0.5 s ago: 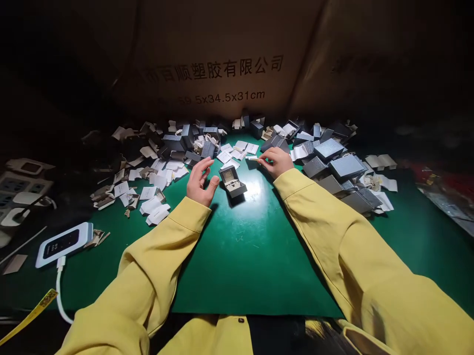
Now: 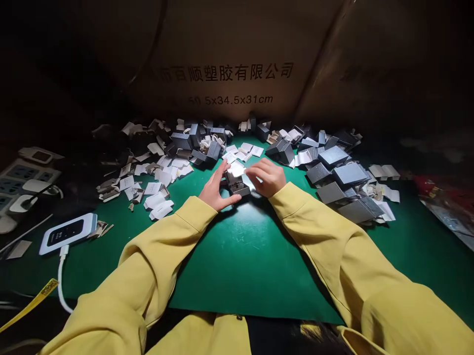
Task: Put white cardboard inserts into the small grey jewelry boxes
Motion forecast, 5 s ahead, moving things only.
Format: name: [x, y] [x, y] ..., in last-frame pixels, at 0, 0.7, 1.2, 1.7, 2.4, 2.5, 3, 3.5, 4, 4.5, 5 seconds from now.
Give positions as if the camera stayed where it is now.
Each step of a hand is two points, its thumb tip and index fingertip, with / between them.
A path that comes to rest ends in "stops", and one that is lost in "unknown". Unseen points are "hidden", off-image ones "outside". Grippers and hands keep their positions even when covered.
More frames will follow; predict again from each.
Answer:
small white cardboard insert: [237, 170] [237, 190] [236, 186] hidden hidden hidden [231, 186] [229, 185] [235, 190] [236, 189] [240, 195]
small white cardboard insert: hidden hidden hidden hidden hidden hidden [231, 155] [235, 160] [249, 183] [251, 176] [256, 173]
left hand: [241, 199]/[226, 158] [242, 206]/[240, 172] [241, 204]/[237, 167] [241, 203]/[235, 164] [239, 201]/[231, 162] [238, 201]/[229, 162] [232, 194]/[213, 156] [232, 193]/[217, 159] [238, 199]/[226, 164] [239, 198]/[226, 163] [244, 213]/[232, 166]
right hand: [246, 173]/[244, 174] [245, 189]/[246, 192] [242, 187]/[245, 190] [239, 185]/[240, 186] [234, 186]/[237, 186] [232, 184]/[234, 184] [232, 157]/[234, 145] [239, 161]/[236, 160] [257, 181]/[252, 179] [257, 173]/[255, 170] [258, 173]/[258, 166]

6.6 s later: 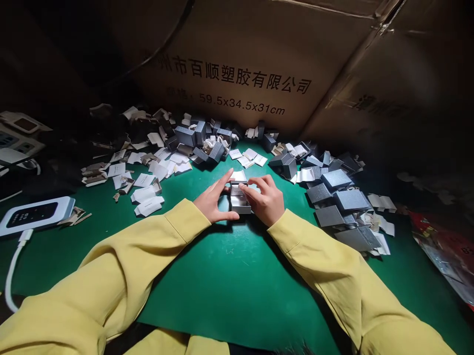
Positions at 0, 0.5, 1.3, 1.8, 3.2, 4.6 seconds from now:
small white cardboard insert: [239, 201] [236, 195] [235, 198] [234, 196] stops
small grey hinged jewelry box: [211, 154] [211, 154] [211, 154] [211, 154] [218, 152] [176, 166]
left hand: [240, 219]/[233, 169] [239, 211]/[238, 178] [138, 185]/[125, 172] [163, 188]/[156, 178] [217, 165]/[213, 162] [222, 149]/[215, 150]
right hand: [245, 190]/[239, 188] [247, 196]/[237, 186] [251, 196]/[237, 181] [249, 196]/[239, 181] [246, 196]/[236, 180] [245, 195]/[234, 178]

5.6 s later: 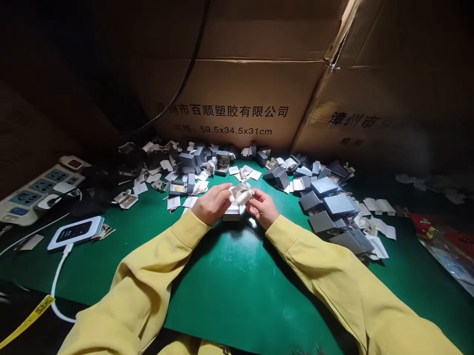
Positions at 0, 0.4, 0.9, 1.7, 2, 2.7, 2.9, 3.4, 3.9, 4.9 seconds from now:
white cardboard insert with folding flaps: [241, 194] [242, 198] [232, 199] [230, 198] [230, 196] [232, 199] [233, 195] [235, 199] [237, 202] [248, 195]
left hand: [231, 200]/[231, 198] [232, 194]/[231, 187] [242, 211]/[225, 174] [234, 201]/[227, 179] [232, 199]/[229, 189] [233, 201]/[232, 192] [227, 196]/[227, 189] [232, 202]/[236, 195] [231, 203]/[237, 196] [229, 221]/[229, 202]
right hand: [244, 198]/[246, 196] [244, 199]/[247, 199] [244, 203]/[252, 204] [243, 203]/[249, 207] [247, 196]/[249, 207] [242, 204]/[244, 203] [243, 200]/[245, 199] [239, 205]/[234, 197] [237, 206]/[232, 196] [246, 202]/[246, 192]

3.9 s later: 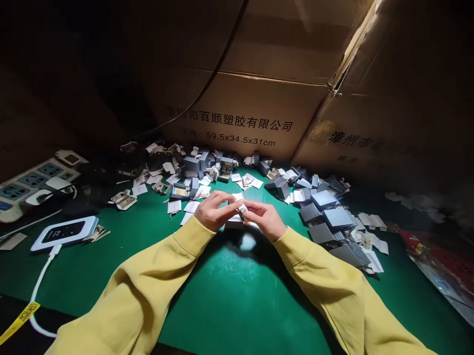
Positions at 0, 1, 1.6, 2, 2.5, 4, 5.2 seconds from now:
white cardboard insert with folding flaps: [243, 210] [253, 203] [243, 213] [245, 221] stops
left hand: [237, 210]/[244, 203] [232, 229]/[232, 209] [237, 226]/[237, 207] [237, 227]/[239, 206] [236, 228]/[240, 205] [238, 227]/[243, 202] [237, 227]/[244, 204]
right hand: [244, 214]/[238, 204] [252, 211]/[250, 200] [241, 220]/[241, 209] [241, 227]/[241, 215] [243, 231]/[241, 221] [241, 226]/[238, 214] [241, 229]/[239, 227]

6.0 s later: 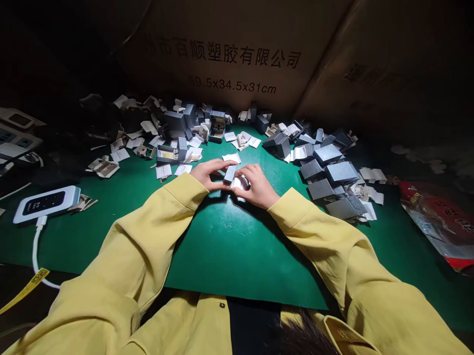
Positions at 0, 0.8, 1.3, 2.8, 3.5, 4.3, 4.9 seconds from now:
small grey hinged jewelry box: [232, 177] [232, 177] [231, 177] [233, 187] [232, 180] [238, 192] [237, 187]
white cardboard insert with folding flaps: [239, 183] [239, 181] [239, 185] [247, 183] [260, 171] [277, 170] [277, 170]
left hand: [232, 188]/[238, 165] [233, 187]/[238, 165] [233, 187]/[237, 165] [239, 193]/[246, 165] [231, 188]/[234, 159] [235, 188]/[243, 175] [234, 185]/[242, 171]
right hand: [233, 189]/[233, 179] [232, 189]/[232, 185] [231, 190]/[231, 185] [254, 184]/[250, 168] [259, 177]/[263, 163] [237, 192]/[237, 183] [248, 183]/[244, 182]

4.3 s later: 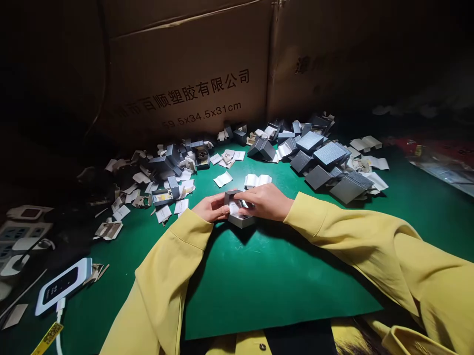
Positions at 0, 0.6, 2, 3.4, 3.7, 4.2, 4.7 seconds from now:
small grey hinged jewelry box: [239, 210] [237, 205] [233, 205] [237, 209] [237, 211] [231, 210] [224, 205]
small white cardboard insert: [235, 210] [234, 208] [230, 208] [235, 211] [236, 213] [231, 213] [227, 218]
small white cardboard insert: [234, 201] [236, 197] [242, 195] [234, 200] [233, 200] hidden hidden
left hand: [233, 208]/[239, 191] [232, 204]/[237, 188] [226, 202]/[234, 186] [231, 206]/[238, 191] [230, 208]/[238, 193] [232, 206]/[232, 186] [231, 200]/[229, 190]
right hand: [239, 210]/[236, 201] [245, 198]/[242, 198] [245, 198]/[237, 178] [238, 196]/[235, 198] [241, 195]/[241, 195] [234, 201]/[232, 198] [232, 225]/[232, 216]

